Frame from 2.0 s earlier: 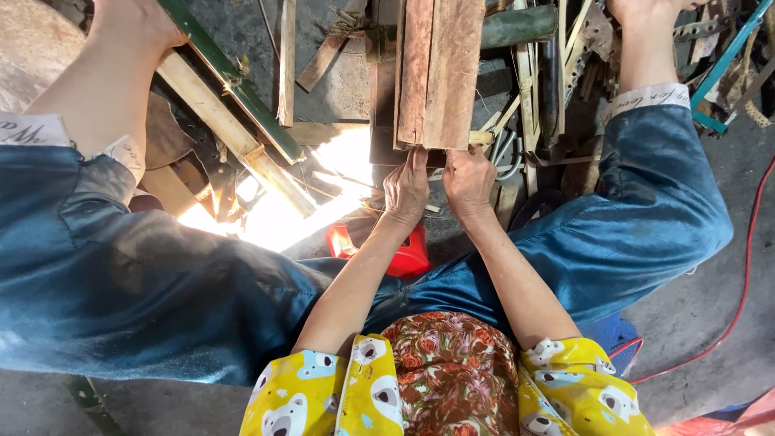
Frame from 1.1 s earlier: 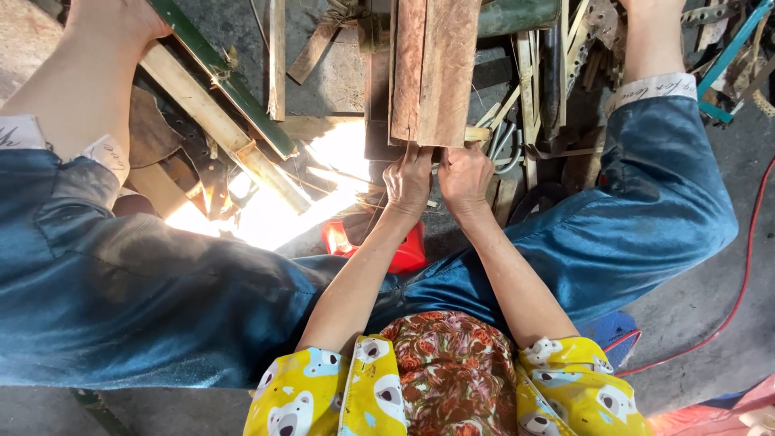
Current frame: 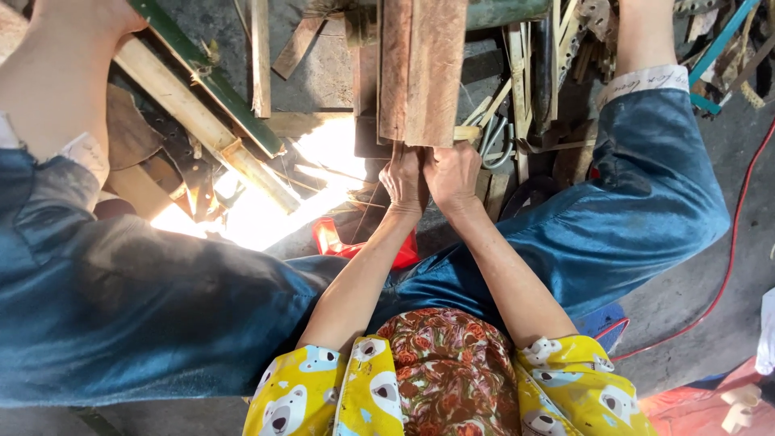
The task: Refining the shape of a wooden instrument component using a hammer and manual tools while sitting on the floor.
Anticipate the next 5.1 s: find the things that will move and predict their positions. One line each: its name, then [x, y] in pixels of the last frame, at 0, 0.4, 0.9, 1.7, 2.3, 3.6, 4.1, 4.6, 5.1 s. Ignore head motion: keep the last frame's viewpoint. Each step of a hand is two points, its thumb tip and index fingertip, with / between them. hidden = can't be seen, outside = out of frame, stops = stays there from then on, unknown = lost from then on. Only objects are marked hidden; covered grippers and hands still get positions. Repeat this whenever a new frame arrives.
slatted wooden instrument component: [420, 71] [413, 69] [410, 66] [410, 53] [408, 40] [424, 58] [438, 51] [437, 52] [444, 54]
claw hammer with dark metal handle: [541, 61] [541, 61] [545, 60] [575, 148] [571, 209] [498, 94] [512, 93] [511, 103] [520, 104]
left hand: [416, 146]/[418, 149] [414, 151]/[416, 165] [414, 154]/[409, 130] [417, 146]/[421, 162] [415, 135]/[421, 132] [411, 144]/[413, 133] [407, 164]/[406, 176] [403, 166]/[401, 162] [411, 161]/[415, 157]
right hand: [431, 144]/[434, 163] [445, 163]/[435, 160] [545, 88]/[558, 77] [572, 124]/[568, 111] [558, 216]/[557, 209] [454, 103]/[474, 94] [462, 93]/[488, 100] [464, 94]/[488, 100] [474, 94]/[497, 98]

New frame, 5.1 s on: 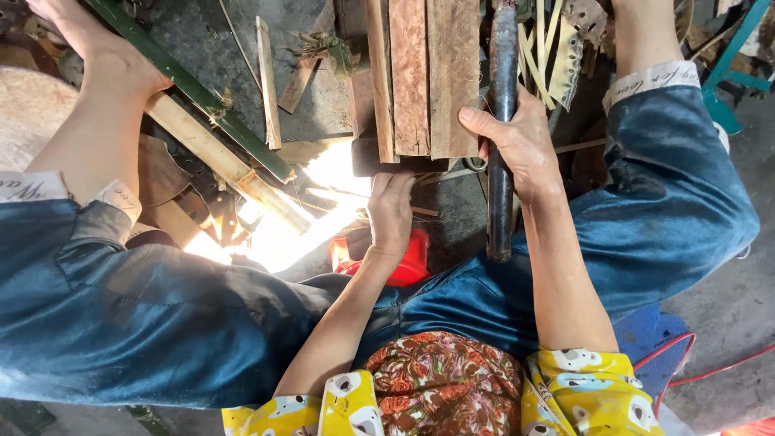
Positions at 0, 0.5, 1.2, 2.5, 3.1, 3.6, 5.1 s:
thin flat wooden strip: [268, 82] [268, 82] [268, 82] [268, 82] [268, 82] [268, 82] [283, 78]
left hand: [411, 178]/[415, 175] [407, 181]/[404, 182] [415, 183]/[415, 176] [407, 163]/[411, 170] [405, 176]/[408, 184] [410, 160]/[411, 163] [295, 124]/[285, 121]
right hand: [459, 111]/[485, 112] [466, 115]/[487, 111] [468, 113]/[489, 110] [472, 115]/[493, 115] [469, 118]/[492, 117] [456, 124]/[477, 120] [478, 110]/[492, 121]

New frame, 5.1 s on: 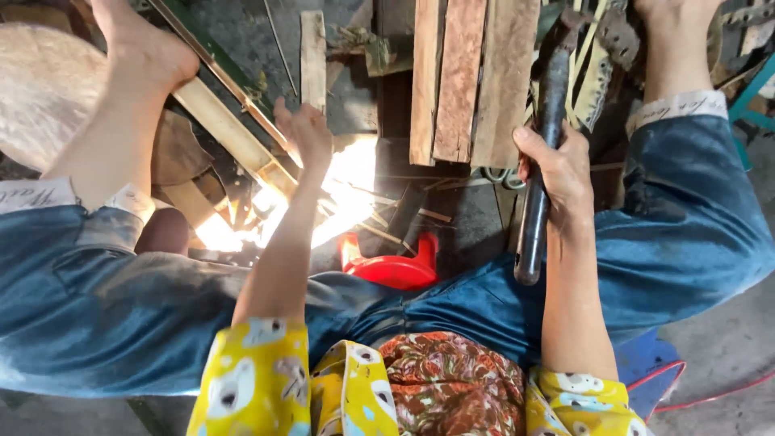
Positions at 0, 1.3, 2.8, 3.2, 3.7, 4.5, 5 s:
slatted wooden instrument component: [473, 81] [465, 87] [441, 82] [460, 84] [463, 88] stops
claw hammer with dark metal handle: [545, 139] [537, 140] [508, 126] [522, 129] [528, 133] stops
thin flat wooden strip: [312, 73] [403, 114] stops
left hand: [317, 118]/[308, 115] [394, 142]/[396, 139] [447, 173]/[451, 166] [442, 193]/[447, 186] [448, 188]/[451, 179] [438, 185]/[431, 178] [443, 182]/[436, 180]
right hand: [514, 126]/[527, 138] [508, 126]/[519, 138] [468, 121]/[502, 114] [489, 115]/[511, 111] [489, 112]/[521, 116] [494, 110]/[519, 113] [494, 109]/[521, 115]

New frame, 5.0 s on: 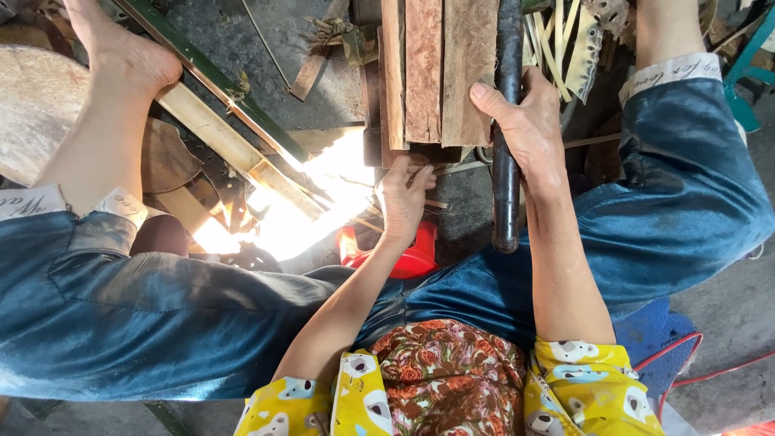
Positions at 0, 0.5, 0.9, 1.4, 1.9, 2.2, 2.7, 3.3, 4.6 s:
left hand: [430, 170]/[423, 169] [422, 164]/[423, 163] [426, 157]/[425, 164] [423, 157]/[424, 162] [424, 158]/[425, 161] [425, 164]/[430, 171] [422, 160]/[436, 149] [426, 167]/[427, 170] [436, 165]/[427, 178]

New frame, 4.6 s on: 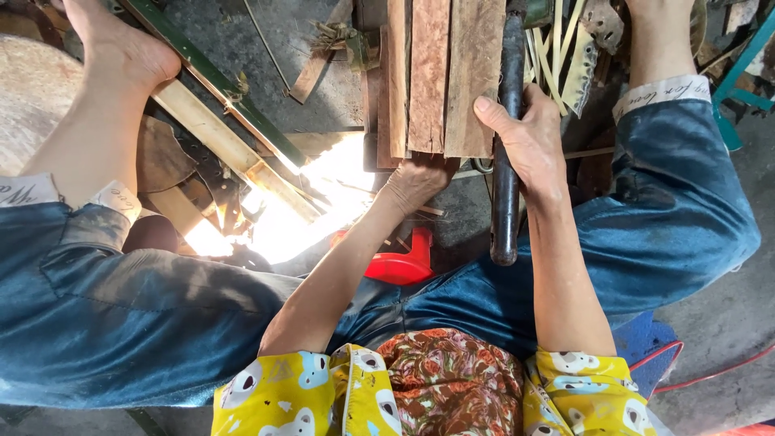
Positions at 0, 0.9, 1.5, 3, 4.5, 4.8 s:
left hand: [435, 171]/[426, 184] [427, 164]/[422, 177] [423, 168]/[422, 177] [434, 180]/[424, 175] [429, 161]/[427, 174] [431, 156]/[433, 158]

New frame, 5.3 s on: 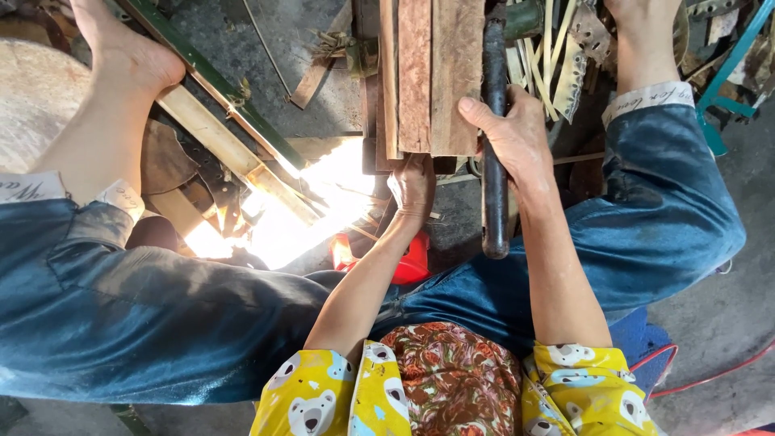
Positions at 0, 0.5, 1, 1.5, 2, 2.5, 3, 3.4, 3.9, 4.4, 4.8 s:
slatted wooden instrument component: [431, 76] [432, 78] [435, 76] [426, 79] [425, 86] [424, 87] [432, 87] [423, 91] [429, 93] [422, 92] [406, 87]
claw hammer with dark metal handle: [494, 125] [551, 154] [538, 247] [525, 120] [506, 126] [503, 125] [509, 119] [500, 114] [502, 121] [515, 99] [509, 88]
right hand: [461, 98]/[485, 109] [520, 174]/[531, 159] [524, 263]/[517, 233] [530, 117]/[536, 142] [497, 106]/[519, 153] [494, 109]/[513, 143] [503, 103]/[509, 132] [499, 108]/[507, 137] [498, 107]/[515, 128] [520, 89]/[508, 96] [480, 111]/[494, 101]

